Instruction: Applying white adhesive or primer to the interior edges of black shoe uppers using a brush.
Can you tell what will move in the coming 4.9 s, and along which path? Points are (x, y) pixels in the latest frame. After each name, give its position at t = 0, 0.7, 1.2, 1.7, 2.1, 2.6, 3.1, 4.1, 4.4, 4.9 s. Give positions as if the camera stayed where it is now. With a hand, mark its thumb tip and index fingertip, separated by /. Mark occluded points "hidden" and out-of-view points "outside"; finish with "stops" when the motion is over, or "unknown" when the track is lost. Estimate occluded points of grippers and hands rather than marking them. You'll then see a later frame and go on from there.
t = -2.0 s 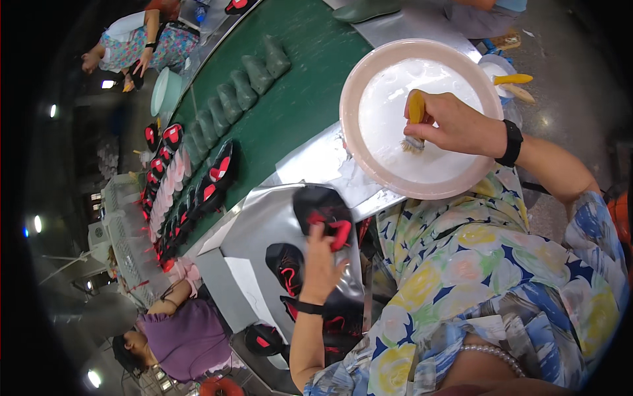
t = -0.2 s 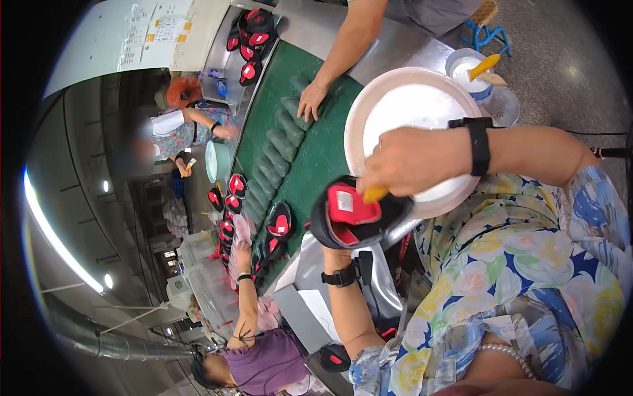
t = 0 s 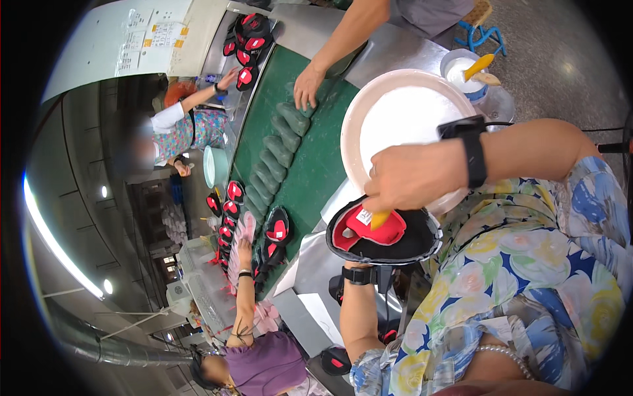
yellow-handled brush: (379, 218) (374, 182) (385, 169) (393, 148) (417, 135) (426, 121) (398, 142) (349, 132) (373, 142) (380, 148)
black shoe upper with red lining: (382, 232) (381, 229) (348, 231) (300, 229) (279, 216) (282, 229) stops
black shoe upper with red lining: (336, 288) (336, 288) (336, 288) (336, 288) (336, 288) (336, 288) (354, 289) (347, 213) (334, 205) (348, 219)
left hand: (365, 218)/(366, 199) (365, 217)/(366, 198) (344, 233)/(324, 212) (317, 238)/(299, 236) (291, 216)/(279, 217) (286, 246)/(277, 243) (357, 308)/(355, 287) (318, 212)/(307, 194) (319, 220)/(298, 208) (314, 218)/(308, 199)
right hand: (394, 201)/(384, 200) (380, 195)/(377, 179) (390, 190)/(388, 175) (391, 151)/(393, 143) (417, 132)/(415, 123) (424, 116)/(421, 110) (398, 153)/(400, 145) (349, 148)/(359, 133) (362, 148)/(379, 142) (376, 159)/(376, 149)

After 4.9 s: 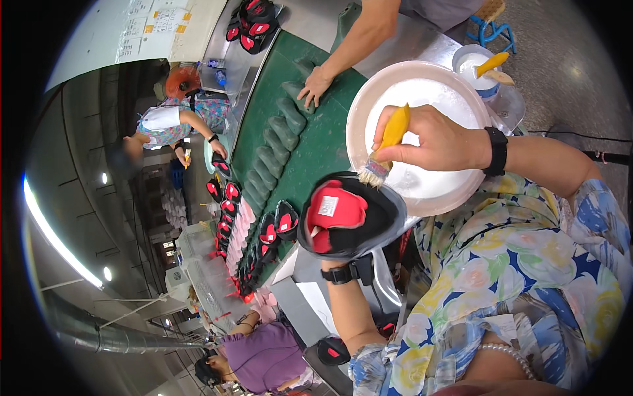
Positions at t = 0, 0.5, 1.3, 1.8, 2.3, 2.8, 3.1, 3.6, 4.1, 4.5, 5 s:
yellow-handled brush: (386, 147) (372, 185) (388, 195) (428, 137) (440, 116) (419, 117) (421, 137) (450, 139) (397, 169) (394, 122) (379, 128)
black shoe upper with red lining: (350, 216) (377, 225) (343, 215) (298, 208) (281, 220) stops
black shoe upper with red lining: hidden hidden hidden hidden hidden (370, 370) (370, 370) (344, 253) (329, 259) (342, 229) (339, 194)
left hand: (316, 214)/(310, 193) (332, 211)/(334, 184) (341, 228)/(338, 204) (293, 215)/(286, 211) (290, 236)/(290, 233) (324, 319)/(319, 314) (417, 357)/(426, 355) (327, 274)/(337, 278) (311, 255)/(303, 249) (310, 226)/(310, 209) (331, 203)/(300, 197)
right hand: (381, 159)/(381, 147) (375, 192)/(370, 184) (391, 206)/(385, 193) (424, 137)/(425, 129) (438, 114)/(435, 106) (402, 105)/(405, 98) (412, 128)/(415, 117) (447, 136)/(443, 129) (398, 176)/(396, 162) (396, 137)/(397, 126) (370, 138)/(386, 127)

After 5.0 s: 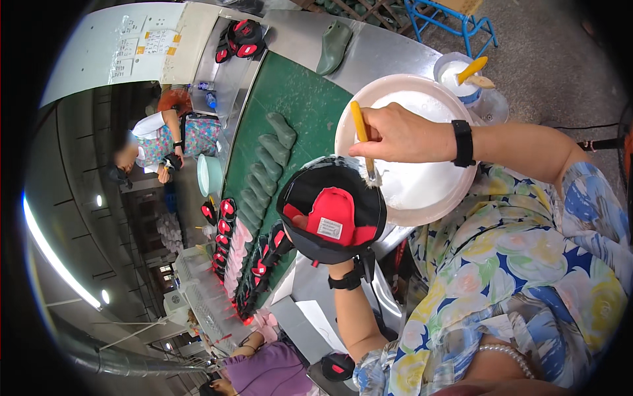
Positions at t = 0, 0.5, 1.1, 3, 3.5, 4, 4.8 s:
yellow-handled brush: (364, 144) (369, 168) (371, 215) (413, 139) (394, 160) (386, 179) (392, 124)
black shoe upper with red lining: (331, 211) (326, 212) (374, 243) (270, 239) stops
black shoe upper with red lining: (352, 338) (352, 338) (352, 338) (352, 338) (352, 324) (328, 272) (310, 250)
left hand: (324, 220)/(293, 216) (315, 218)/(291, 212) (370, 223)/(371, 210) (281, 267)/(272, 267) (358, 321)/(354, 324) (374, 279)/(353, 270) (298, 259)/(296, 245)
right hand: (357, 154)/(371, 142) (361, 175)/(368, 164) (375, 219)/(365, 214) (412, 136)/(411, 131) (394, 166)/(393, 159) (389, 193)/(389, 179) (390, 140)/(389, 127)

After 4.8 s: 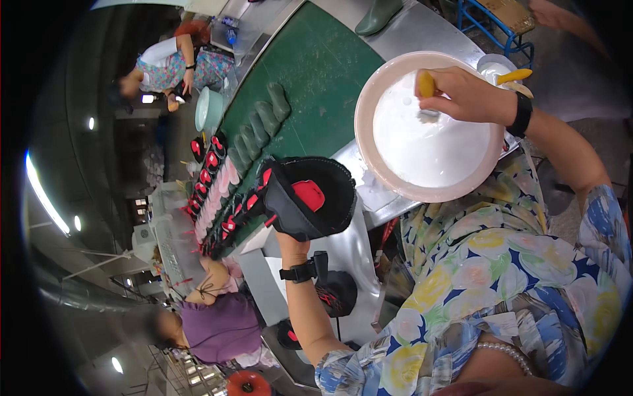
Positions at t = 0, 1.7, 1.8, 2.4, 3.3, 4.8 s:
yellow-handled brush: (426, 95) (390, 214) (386, 222) (394, 130) (403, 160) (486, 153)
right hand: (421, 109)/(422, 97) (402, 215)/(392, 212) (399, 217)/(389, 215) (396, 149)/(396, 131) (403, 175)/(402, 163) (479, 141)/(479, 131)

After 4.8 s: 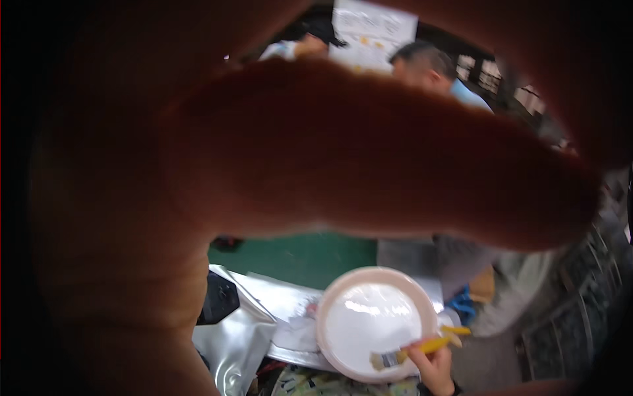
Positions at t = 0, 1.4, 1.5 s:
yellow-handled brush: (409, 351) (369, 324) (365, 325)
black shoe upper with red lining: (218, 298) (219, 317) (221, 318)
right hand: (411, 343)/(414, 338) (365, 323)/(369, 319) (360, 325)/(364, 322)

